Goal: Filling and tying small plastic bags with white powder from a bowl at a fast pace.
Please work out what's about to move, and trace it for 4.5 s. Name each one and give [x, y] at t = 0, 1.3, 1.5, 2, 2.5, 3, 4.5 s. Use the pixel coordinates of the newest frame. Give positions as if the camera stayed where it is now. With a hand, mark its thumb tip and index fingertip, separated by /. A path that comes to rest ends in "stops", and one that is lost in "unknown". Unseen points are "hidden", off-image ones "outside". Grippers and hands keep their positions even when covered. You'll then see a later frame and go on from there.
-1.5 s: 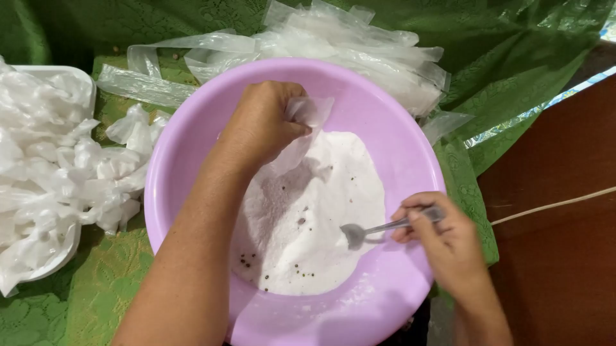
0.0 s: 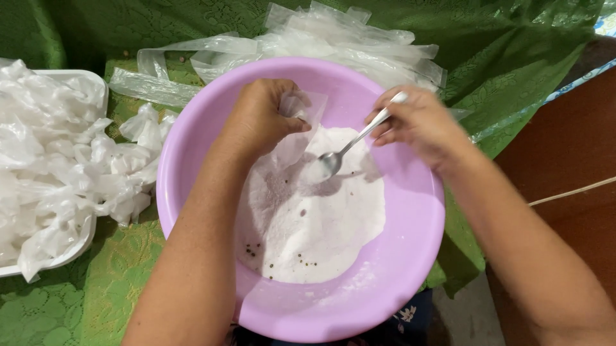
metal spoon: [358, 137] [370, 102] [395, 46] [337, 122] [382, 43] [339, 122] [384, 46]
right hand: [386, 104]/[376, 105] [404, 69]/[394, 69] outside/[457, 4] [360, 93]/[349, 99] outside/[435, 1] [360, 90]/[353, 94] outside/[433, 1]

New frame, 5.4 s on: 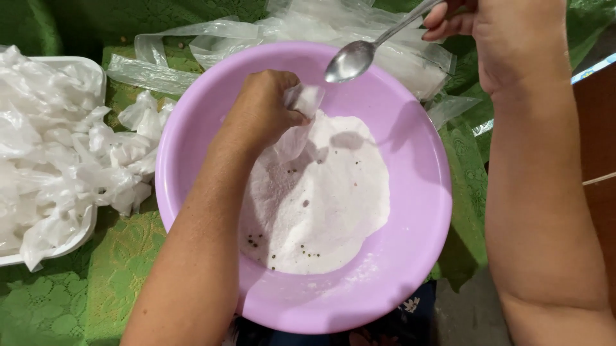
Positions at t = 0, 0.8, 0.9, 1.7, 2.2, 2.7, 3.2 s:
metal spoon: [390, 33] [389, 30] [389, 30] [391, 46] [338, 111] [379, 49] [338, 125]

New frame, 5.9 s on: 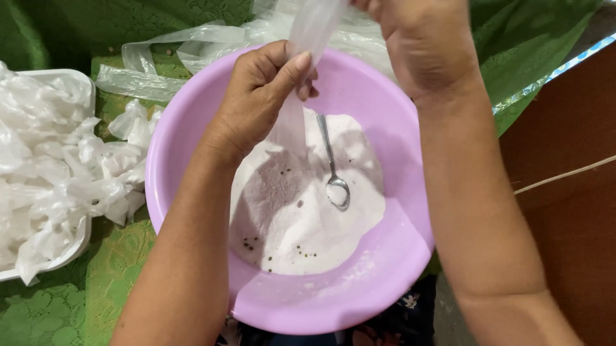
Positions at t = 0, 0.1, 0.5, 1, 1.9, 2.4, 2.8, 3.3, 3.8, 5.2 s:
small clear plastic bag: [300, 72] [307, 62] [307, 71] [308, 78] [293, 79] [313, 74] [302, 55] [332, 68] [261, 68] [271, 72]
left hand: [312, 57]/[319, 77] [308, 57]/[313, 78] [312, 59]/[317, 80] [308, 94]/[315, 109] [298, 99]/[297, 96] [324, 83]/[327, 84] [292, 64]/[300, 89] [321, 72]/[304, 103] [265, 49]/[243, 64] [278, 62]/[278, 68]

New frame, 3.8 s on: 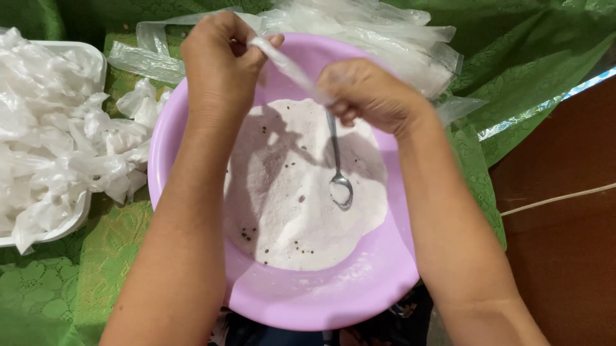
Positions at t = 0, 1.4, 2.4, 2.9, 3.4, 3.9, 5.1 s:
small clear plastic bag: [274, 56] [283, 61] [291, 59] [299, 56] [300, 71] [293, 81] [139, 90]
left hand: [280, 36]/[255, 49] [292, 50]/[292, 56] [295, 50]/[293, 57] [305, 42]/[303, 68] [299, 61]/[295, 83] [277, 59]/[277, 76] [253, 63]/[217, 5]
right hand: [317, 86]/[321, 95] [330, 36]/[336, 13] [305, 69]/[306, 69] [299, 60]/[306, 66] [308, 77]/[297, 83] [313, 73]/[314, 88] [431, 8]/outside

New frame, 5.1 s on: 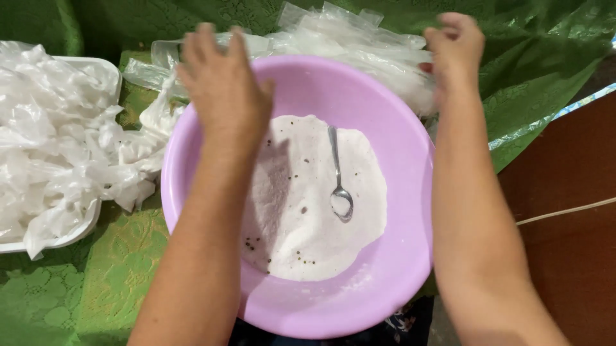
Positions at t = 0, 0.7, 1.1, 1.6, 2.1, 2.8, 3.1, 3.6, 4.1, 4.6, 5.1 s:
metal spoon: [338, 173] [338, 173] [338, 173] [342, 175] [350, 103] [403, 75] [420, 49] [377, 29] [384, 57] [330, 119] [386, 72]
small clear plastic bag: hidden [380, 28] [281, 21] [298, 63] [275, 75] [267, 122] [267, 126] [269, 127] [276, 114] [283, 121] [286, 126]
left hand: [264, 84]/[234, 32] [354, 84]/[328, 13] [266, 16]/[278, 18] [302, 53]/[284, 74] [304, 68]/[285, 67] [299, 99]/[292, 94] [306, 107]/[292, 91] [312, 104]/[309, 99] [291, 70]/[287, 57] [290, 102]/[290, 80] [287, 133]/[288, 125]
right hand: [428, 38]/[435, 26] [387, 10]/[398, 17] [345, 77]/[341, 77] [339, 123]/[335, 113] [374, 65]/[362, 71] [459, 40]/[449, 38] [490, 7]/[476, 10] outside [463, 4]/[446, 14] [354, 74]/[345, 79] [449, 40]/[437, 36]

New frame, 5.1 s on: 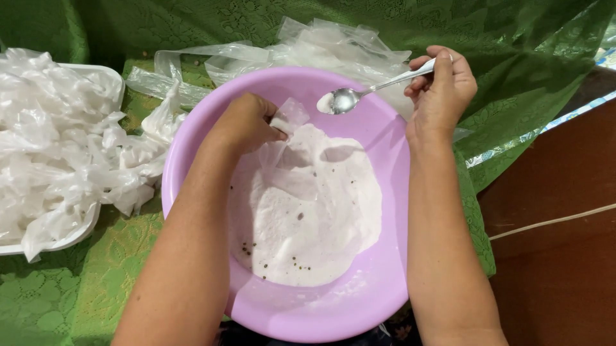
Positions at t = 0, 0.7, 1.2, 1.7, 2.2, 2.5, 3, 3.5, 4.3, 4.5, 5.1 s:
metal spoon: [380, 86] [340, 115] [320, 139] [321, 137] [345, 123] [378, 82] [336, 134] [311, 147] [364, 80] [365, 72] [344, 72]
small clear plastic bag: [284, 135] [290, 132] [281, 116] [260, 106] [292, 140] [291, 137] [279, 124] [283, 126] [285, 125] [286, 125] [290, 124]
left hand: [285, 142]/[286, 134] [289, 123]/[288, 113] [276, 76]/[273, 72] [251, 78]/[258, 78] [276, 142]/[276, 133] [276, 138]/[267, 133] [276, 125]/[258, 125] [269, 128]/[271, 127] [290, 127]/[279, 133] [290, 129]/[282, 133] [292, 127]/[288, 130]
right hand: [440, 56]/[429, 52] [371, 74]/[359, 78] [330, 94]/[319, 103] [339, 90]/[327, 97] [386, 78]/[372, 81] [445, 39]/[429, 42] [366, 80]/[351, 87] [334, 96]/[323, 102] [429, 41]/[414, 44] [434, 35]/[418, 37] [415, 26]/[398, 32]

